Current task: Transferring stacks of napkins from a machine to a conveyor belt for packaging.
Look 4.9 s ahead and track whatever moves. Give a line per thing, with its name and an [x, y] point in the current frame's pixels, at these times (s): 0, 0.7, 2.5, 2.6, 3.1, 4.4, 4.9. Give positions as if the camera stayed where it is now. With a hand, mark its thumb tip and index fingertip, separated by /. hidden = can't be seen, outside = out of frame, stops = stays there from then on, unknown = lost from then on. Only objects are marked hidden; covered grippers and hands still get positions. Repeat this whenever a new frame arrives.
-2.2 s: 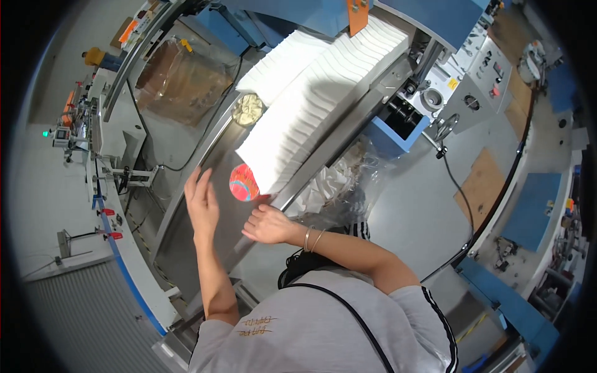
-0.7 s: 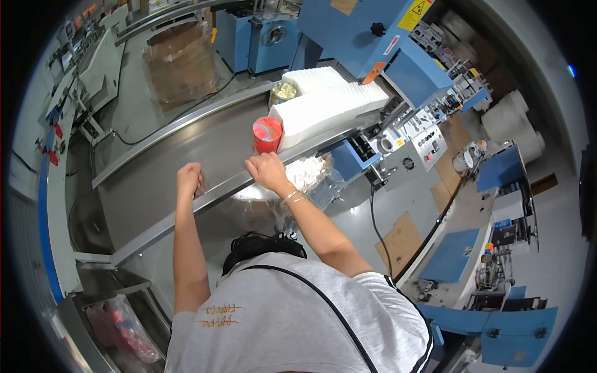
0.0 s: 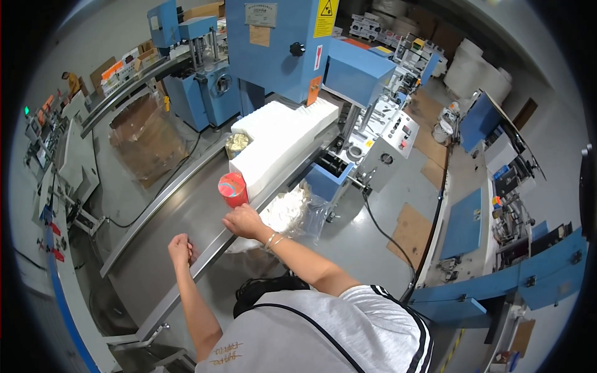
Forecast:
red cylindrical canister: [233, 189] [233, 189] [233, 189] [233, 189] [233, 189] [180, 211] [181, 216]
long row of white napkins: [278, 147] [278, 147] [278, 147] [278, 147] [278, 147] [278, 147] [266, 154]
left hand: [182, 235]/[186, 237] [188, 237]/[192, 239] [190, 236]/[195, 238] [189, 235]/[194, 238] [188, 240]/[192, 240] [208, 211]/[194, 206] [254, 207]/[234, 198]
right hand: [223, 222]/[231, 225] [228, 221]/[234, 221] [228, 219]/[235, 221] [227, 219]/[234, 221] [229, 224]/[236, 226] [244, 202]/[237, 192] [214, 176]/[224, 171]

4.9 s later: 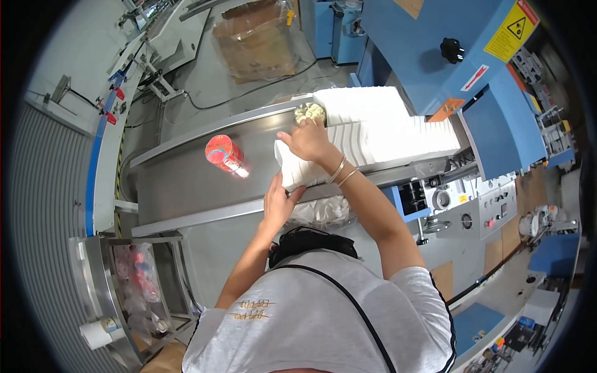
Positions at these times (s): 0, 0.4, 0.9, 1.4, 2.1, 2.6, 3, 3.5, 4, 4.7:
long row of white napkins: [350, 147] [355, 146] [355, 151] [354, 147] [355, 146] [352, 149] [350, 148] [345, 150] [336, 151] [215, 173]
left hand: [302, 190]/[288, 169] [298, 189]/[284, 172] [300, 185]/[284, 166] [279, 175]/[268, 158] [281, 174]/[270, 158] [281, 173]/[269, 157] [282, 173]/[271, 157] [275, 160]/[278, 158] [293, 162]/[281, 148] [180, 195]/[180, 188]
right hand: [279, 135]/[296, 133] [274, 149]/[280, 134] [382, 177]/[382, 172] [415, 162]/[436, 153] [418, 165]/[430, 152] [419, 164]/[428, 151] [421, 157]/[426, 150] [411, 141]/[418, 151] [383, 152]/[396, 148] [260, 174]/[283, 140]

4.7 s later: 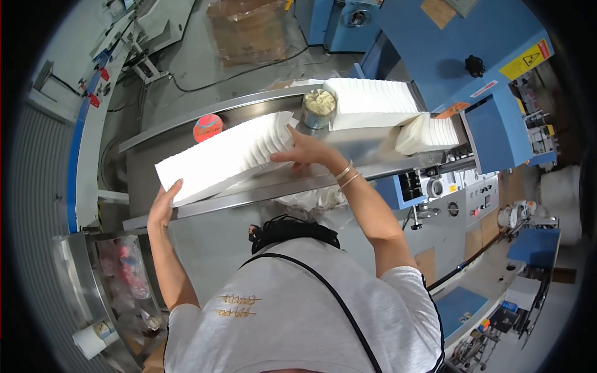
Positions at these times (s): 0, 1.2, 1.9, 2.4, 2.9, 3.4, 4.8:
red cylindrical canister: [208, 128] [346, 103] [378, 140] [390, 139] [390, 139] [390, 139] hidden
long row of white napkins: [229, 157] [251, 153] [248, 154] [246, 154] [233, 162] [213, 163] [91, 294]
left hand: [180, 181]/[177, 174] [193, 179]/[183, 168] unknown
right hand: [276, 160]/[294, 126] [331, 114]/[373, 86] [371, 128]/[402, 130] [319, 116]/[327, 122] [305, 132]/[302, 136] [259, 151]/[273, 140] [74, 281]/[73, 272]

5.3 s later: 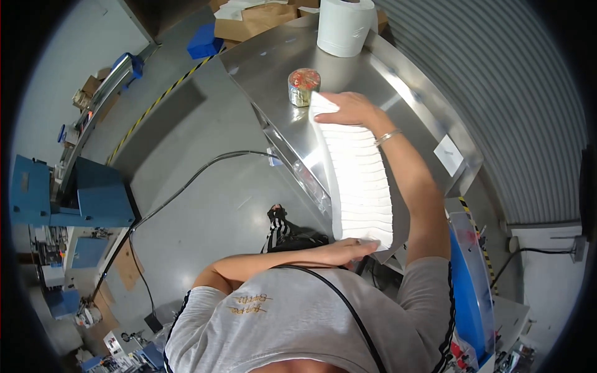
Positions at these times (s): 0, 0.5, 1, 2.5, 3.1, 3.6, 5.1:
long row of white napkins: [356, 177] [350, 149] [365, 157] [360, 145] [356, 138] [354, 140] [349, 132]
small white napkin stack: hidden hidden [471, 252] [507, 304] [507, 304] [507, 304] hidden
small white napkin stack: hidden hidden hidden [405, 225] [463, 280] stops
small white napkin stack: hidden hidden hidden hidden [458, 222] [445, 247] [508, 308]
left hand: [373, 245]/[362, 249] [385, 215]/[387, 218] [384, 229]/[400, 209] [371, 203]/[384, 189] [369, 204]/[384, 200] [369, 194]/[382, 186] [364, 181]/[378, 173]
right hand: [319, 120]/[322, 98] [412, 191]/[421, 161] [391, 221]/[401, 204] [407, 220]/[409, 216] [385, 222]/[398, 202] [448, 248]/[455, 255] [431, 226]/[432, 228]

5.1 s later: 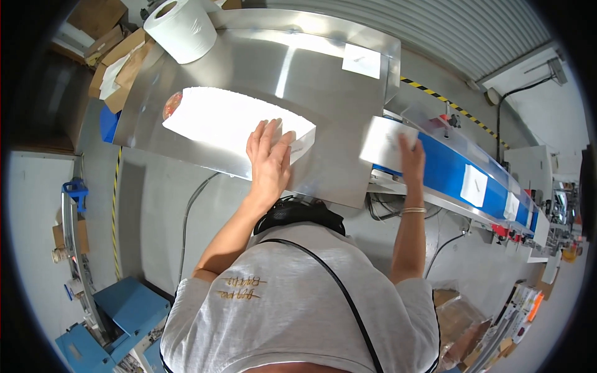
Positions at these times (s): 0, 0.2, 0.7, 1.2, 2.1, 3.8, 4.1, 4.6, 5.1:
long row of white napkins: [239, 121] [235, 118] [234, 119] [228, 117] [226, 116] [217, 113] stops
small white napkin stack: [387, 143] [426, 157] [469, 178] [469, 178] [469, 178] hidden hidden hidden hidden
small white napkin stack: hidden [306, 136] [353, 145] [440, 162] [440, 162] hidden hidden hidden hidden
small white napkin stack: hidden hidden hidden [301, 136] [518, 206] [518, 206] [518, 206] hidden hidden
small white napkin stack: hidden hidden hidden hidden [255, 110] [475, 167] stops
small white napkin stack: hidden hidden hidden hidden hidden [246, 116] [275, 128] [513, 205] [513, 205]
small white napkin stack: hidden hidden hidden hidden hidden hidden hidden [136, 93] [302, 129]
left hand: [287, 151]/[292, 135] [285, 152]/[294, 139] [282, 148]/[286, 128] [278, 146]/[285, 135] [271, 148]/[281, 135] [256, 139]/[265, 127] [252, 132]/[249, 112] [247, 135]/[254, 122] [239, 129]/[240, 112]
right hand: [391, 139]/[396, 138] [400, 144]/[417, 133] [372, 139]/[373, 138] [334, 143]/[338, 119] [311, 151]/[310, 122] [299, 144]/[298, 118] [312, 135]/[315, 128] [362, 135]/[376, 115] [342, 129]/[346, 128]

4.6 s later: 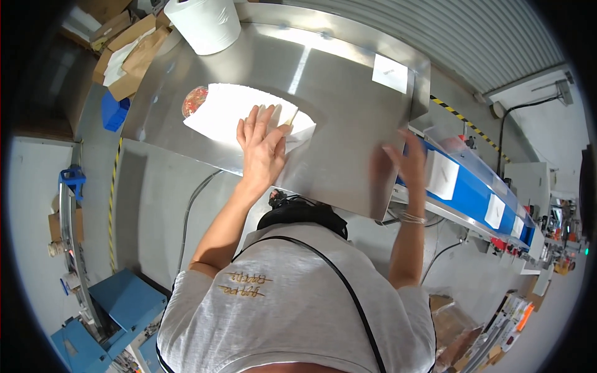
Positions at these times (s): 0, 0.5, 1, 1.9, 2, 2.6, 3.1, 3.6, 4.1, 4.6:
long row of white napkins: [240, 114] [242, 114] [236, 113] [230, 111] [230, 113] [236, 110] [228, 108] stops
small white napkin stack: [300, 131] [353, 148] [492, 210] [492, 210] [492, 210] [492, 210] [492, 210] [492, 210] hidden hidden
small white napkin stack: hidden hidden [294, 127] [444, 173] stops
small white napkin stack: hidden hidden hidden [279, 119] [281, 126] [413, 158] [456, 183] stops
small white napkin stack: hidden hidden hidden hidden hidden hidden [271, 112] [404, 151] [455, 178] [455, 178]
small white napkin stack: hidden hidden hidden hidden hidden hidden hidden hidden [260, 108] [397, 148]
left hand: [277, 141]/[287, 128] [269, 133]/[272, 115] [271, 138]/[283, 126] [261, 131]/[270, 119] [260, 133]/[271, 123] [253, 124]/[258, 108] [261, 129]/[267, 114] [243, 122]/[249, 107] [253, 127]/[259, 111] [238, 118]/[240, 104]
right hand: [387, 149]/[402, 130] [369, 141]/[371, 139] [337, 146]/[344, 120] [387, 146]/[402, 129] [317, 143]/[320, 114] [426, 157]/[433, 157] [286, 127]/[286, 101] [421, 155]/[422, 145] [281, 126]/[278, 102] [408, 159]/[412, 146]

